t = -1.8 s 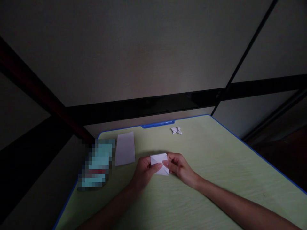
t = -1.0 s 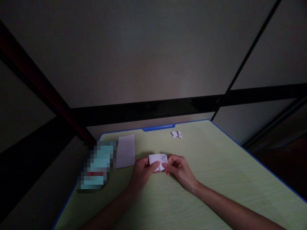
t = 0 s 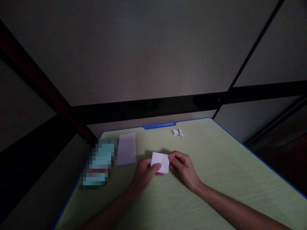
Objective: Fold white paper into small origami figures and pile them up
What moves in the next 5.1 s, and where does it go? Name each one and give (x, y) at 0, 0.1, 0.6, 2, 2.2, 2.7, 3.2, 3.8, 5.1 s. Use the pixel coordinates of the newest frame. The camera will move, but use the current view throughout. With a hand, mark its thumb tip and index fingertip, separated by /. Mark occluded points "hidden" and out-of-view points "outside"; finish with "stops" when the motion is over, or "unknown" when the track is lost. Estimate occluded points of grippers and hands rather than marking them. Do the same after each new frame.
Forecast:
folded white paper square: (160, 163) (161, 164) (159, 161) (159, 162) (160, 163) (160, 163) (160, 164) (156, 161) (155, 159)
left hand: (163, 164)/(165, 167) (163, 165)/(165, 168) (162, 162)/(164, 163) (161, 164)/(163, 167) (162, 164)/(164, 168) (161, 163)/(163, 168) (160, 162)/(164, 166) (160, 160)/(159, 167) (159, 160)/(159, 167)
right hand: (168, 156)/(170, 164) (169, 156)/(171, 165) (165, 161)/(168, 158) (167, 166)/(163, 167) (169, 169)/(162, 169) (169, 170)/(161, 169) (168, 171)/(161, 172) (161, 164)/(165, 169) (160, 173)/(163, 173)

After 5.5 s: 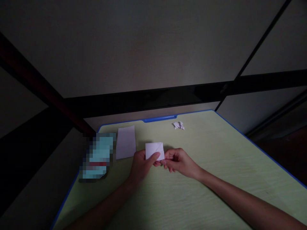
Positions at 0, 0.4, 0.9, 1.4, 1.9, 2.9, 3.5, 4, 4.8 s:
left hand: (160, 153)/(158, 162) (160, 153)/(158, 161) (162, 155)/(160, 163) (164, 157)/(163, 164) (162, 151)/(164, 152) (162, 153)/(164, 159) (163, 155)/(163, 162) (162, 152)/(160, 159) (163, 154)/(165, 159)
right hand: (161, 163)/(163, 166) (161, 162)/(163, 167) (161, 161)/(166, 167) (165, 158)/(172, 169) (163, 153)/(167, 163) (163, 154)/(164, 168) (163, 154)/(160, 167) (161, 157)/(163, 164) (164, 154)/(165, 166)

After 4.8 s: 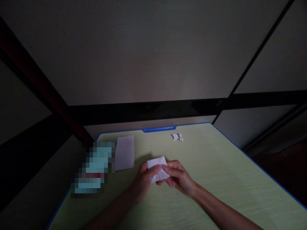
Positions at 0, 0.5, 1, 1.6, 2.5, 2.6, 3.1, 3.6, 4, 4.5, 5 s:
folded white paper square: (158, 169) (157, 166) (157, 163) (159, 163) (158, 166) (157, 165) (155, 166) (155, 165) (158, 168) (159, 168) (161, 170)
left hand: (162, 167)/(163, 172) (164, 173)/(163, 182) (162, 169)/(161, 179) (158, 162)/(160, 167) (155, 159)/(158, 166) (159, 162)/(158, 166) (159, 164)/(157, 166) (158, 162)/(158, 164) (159, 164)/(159, 169) (160, 166)/(159, 172) (161, 168)/(160, 174)

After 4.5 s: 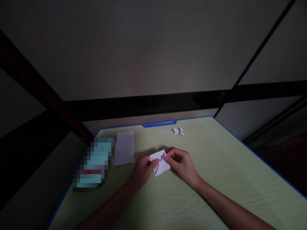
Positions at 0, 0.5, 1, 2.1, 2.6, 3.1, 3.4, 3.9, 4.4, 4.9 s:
folded white paper square: (160, 163) (162, 165) (161, 164) (160, 165) (160, 166) (161, 170) (161, 169) (159, 167) (158, 165) (158, 156)
left hand: (160, 161)/(160, 166) (161, 163)/(161, 169) (163, 163)/(161, 168) (161, 163)/(158, 169) (163, 163)/(160, 168) (163, 167)/(161, 172) (164, 166)/(161, 171) (161, 166)/(161, 170) (160, 165)/(162, 169) (160, 156)/(161, 161)
right hand: (163, 158)/(167, 160) (164, 156)/(168, 161) (164, 156)/(167, 159) (162, 157)/(168, 163) (163, 157)/(167, 165) (164, 158)/(168, 165) (164, 156)/(167, 164) (163, 164)/(165, 172) (166, 164)/(166, 174) (160, 161)/(165, 162)

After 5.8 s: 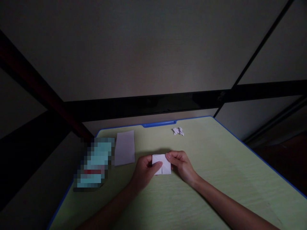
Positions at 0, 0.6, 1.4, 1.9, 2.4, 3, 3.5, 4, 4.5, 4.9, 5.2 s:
folded white paper square: (162, 164) (157, 159) (158, 159) (159, 159) (159, 156) (158, 157) (161, 156) (160, 156) (158, 161) (161, 157) (160, 159)
left hand: (164, 163)/(165, 163) (159, 158)/(161, 158) (158, 158)/(160, 160) (159, 158)/(160, 162) (155, 154)/(157, 160) (151, 151)/(154, 156) (157, 155)/(158, 164) (162, 160)/(161, 161) (158, 157)/(157, 163) (162, 159)/(163, 159) (161, 159)/(163, 163)
right hand: (166, 154)/(169, 165) (164, 157)/(167, 154) (165, 157)/(164, 159) (164, 160)/(169, 165) (164, 158)/(165, 159) (164, 157)/(164, 155) (166, 159)/(167, 155) (166, 153)/(166, 154) (163, 162)/(162, 158) (164, 158)/(167, 157) (164, 160)/(165, 159)

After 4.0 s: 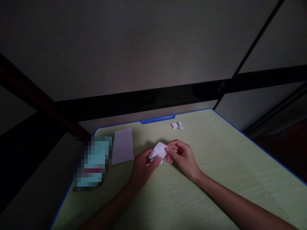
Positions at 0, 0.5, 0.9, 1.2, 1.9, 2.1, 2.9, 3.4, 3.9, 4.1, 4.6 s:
folded white paper square: (159, 153) (156, 158) (159, 154) (159, 155) (157, 156) (157, 155) (154, 156) (154, 156) (153, 155) (153, 154) (151, 153)
right hand: (165, 149)/(165, 150) (162, 158)/(161, 154) (163, 154)/(166, 153) (163, 156)/(164, 155) (165, 159)/(161, 162) (166, 160)/(161, 163) (164, 157)/(161, 149) (159, 157)/(164, 165) (159, 156)/(161, 167) (159, 157)/(161, 167) (160, 155)/(160, 159)

